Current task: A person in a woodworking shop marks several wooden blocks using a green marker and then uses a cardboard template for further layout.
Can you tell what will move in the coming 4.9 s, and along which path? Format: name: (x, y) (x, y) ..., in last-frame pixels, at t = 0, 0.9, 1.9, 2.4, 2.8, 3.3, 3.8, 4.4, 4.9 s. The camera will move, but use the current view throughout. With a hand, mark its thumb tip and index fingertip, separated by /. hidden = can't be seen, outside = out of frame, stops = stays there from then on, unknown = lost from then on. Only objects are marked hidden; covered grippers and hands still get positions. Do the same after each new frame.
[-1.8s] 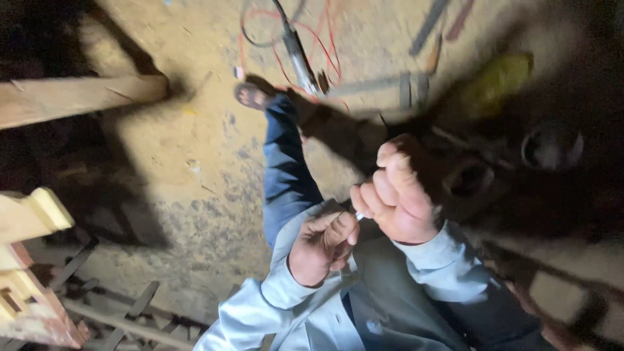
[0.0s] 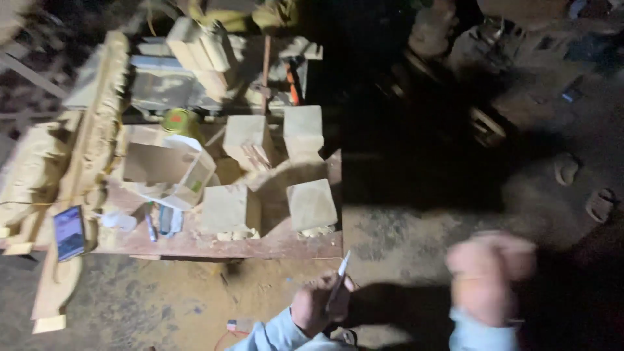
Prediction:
white marker with green end: (343, 265) (375, 119) (358, 162) (305, 175) (307, 175) (330, 116) (335, 111) (316, 86) (309, 92)
small white marker cap: hidden (364, 141) (331, 177) (291, 230) (279, 226) (310, 216) (347, 204) (308, 197) (292, 183)
left hand: (337, 284)/(351, 289) (361, 153)/(355, 146) (329, 180)/(329, 180) (289, 231)/(290, 230) (282, 225)/(281, 223) (336, 188)/(334, 188) (345, 194)/(344, 194) (311, 195)/(308, 196) (294, 184)/(289, 183)
right hand: (473, 256)/(469, 264) (366, 123)/(363, 129) (333, 172)/(329, 171) (300, 179)/(300, 179) (300, 178)/(304, 178) (316, 125)/(313, 136) (320, 116)/(313, 120) (306, 98)/(306, 98) (300, 101)/(301, 104)

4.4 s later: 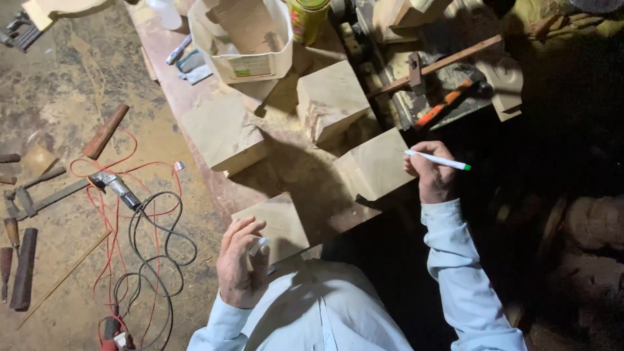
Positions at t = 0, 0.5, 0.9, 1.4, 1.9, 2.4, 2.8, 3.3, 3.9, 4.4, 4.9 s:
white marker with green end: (438, 160) (423, 153) (426, 163) (414, 164) (414, 165) (423, 161) (421, 164) (424, 160) (427, 162) stops
small white marker cap: (258, 246) (274, 208) (273, 208) (277, 207) stops
left hand: (263, 248)/(262, 242) (274, 211)/(272, 203) (275, 209)/(274, 208) (279, 209)/(276, 207) stops
right hand: (413, 154)/(413, 152) (404, 149)/(400, 152) (402, 161)/(401, 161) (394, 160)/(393, 156) (391, 159)/(391, 159) (399, 154)/(398, 153) (400, 157)/(398, 158) (403, 152)/(400, 153) (405, 154)/(404, 155) stops

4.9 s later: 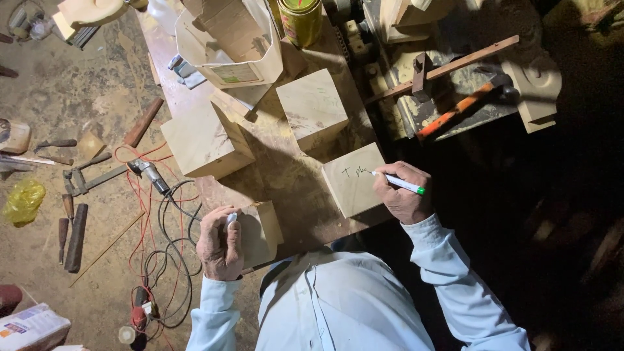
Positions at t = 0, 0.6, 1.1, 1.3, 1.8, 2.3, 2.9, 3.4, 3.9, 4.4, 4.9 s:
white marker with green end: (400, 182) (401, 180) (398, 181) (357, 210) (236, 244) (234, 248) (238, 267) (248, 264) (252, 261) (244, 261) (237, 263)
small white marker cap: (232, 218) (231, 218) (229, 219) (199, 237) (200, 224) stops
left hand: (235, 221)/(232, 219) (234, 221)/(231, 219) (231, 223)/(229, 220) (201, 237)/(202, 234) (197, 225)/(202, 223) stops
right hand: (376, 172)/(375, 173) (377, 169)/(376, 169) (376, 167)/(374, 167) (343, 200)/(338, 197) (216, 240)/(214, 236) (216, 241)/(215, 238) (220, 258)/(215, 255) (230, 256)/(227, 254) (237, 251)/(233, 251) (227, 252)/(224, 249) (219, 256)/(215, 251)

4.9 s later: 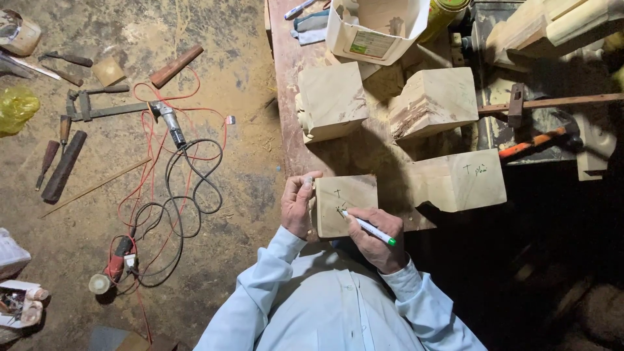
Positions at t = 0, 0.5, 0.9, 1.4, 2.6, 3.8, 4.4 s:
white marker with green end: (369, 227) (368, 228) (369, 226) (384, 218) (385, 75) (387, 80) (380, 78)
small white marker cap: (308, 180) (308, 180) (308, 180) (298, 187) (310, 159) stops
left hand: (307, 182)/(310, 185) (307, 182)/(309, 185) (307, 181)/(309, 185) (299, 185)/(302, 187) (311, 159)/(309, 161) stops
right hand: (347, 216)/(345, 210) (344, 217)/(344, 210) (348, 214)/(346, 209) (363, 204)/(366, 202) (365, 65)/(364, 61) (366, 70)/(367, 69) (360, 72)/(360, 69)

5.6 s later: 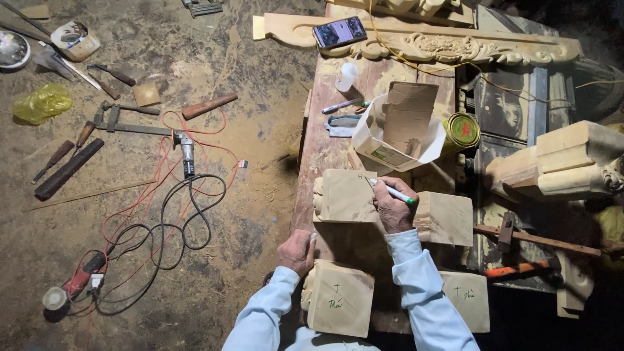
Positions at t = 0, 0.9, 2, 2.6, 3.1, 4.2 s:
white marker with green end: (391, 191) (394, 193) (366, 206) stops
right hand: (375, 182)/(376, 180) (379, 183)/(380, 180) (349, 201)/(347, 199) (347, 201)/(346, 200) (349, 199)/(347, 198) (353, 197)/(350, 197)

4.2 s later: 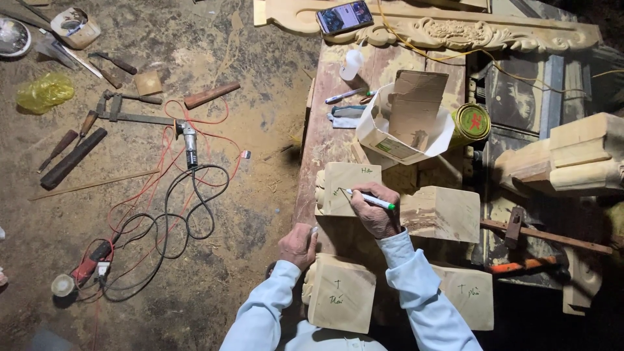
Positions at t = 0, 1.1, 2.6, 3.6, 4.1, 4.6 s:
white marker with green end: (371, 199) (492, 214) (490, 218) (490, 220) (498, 228) (502, 247)
right hand: (356, 191)/(352, 191) (477, 199)/(477, 199) (476, 204)/(479, 201) (477, 206)/(478, 204) (487, 212)/(488, 209) (491, 229)/(491, 228)

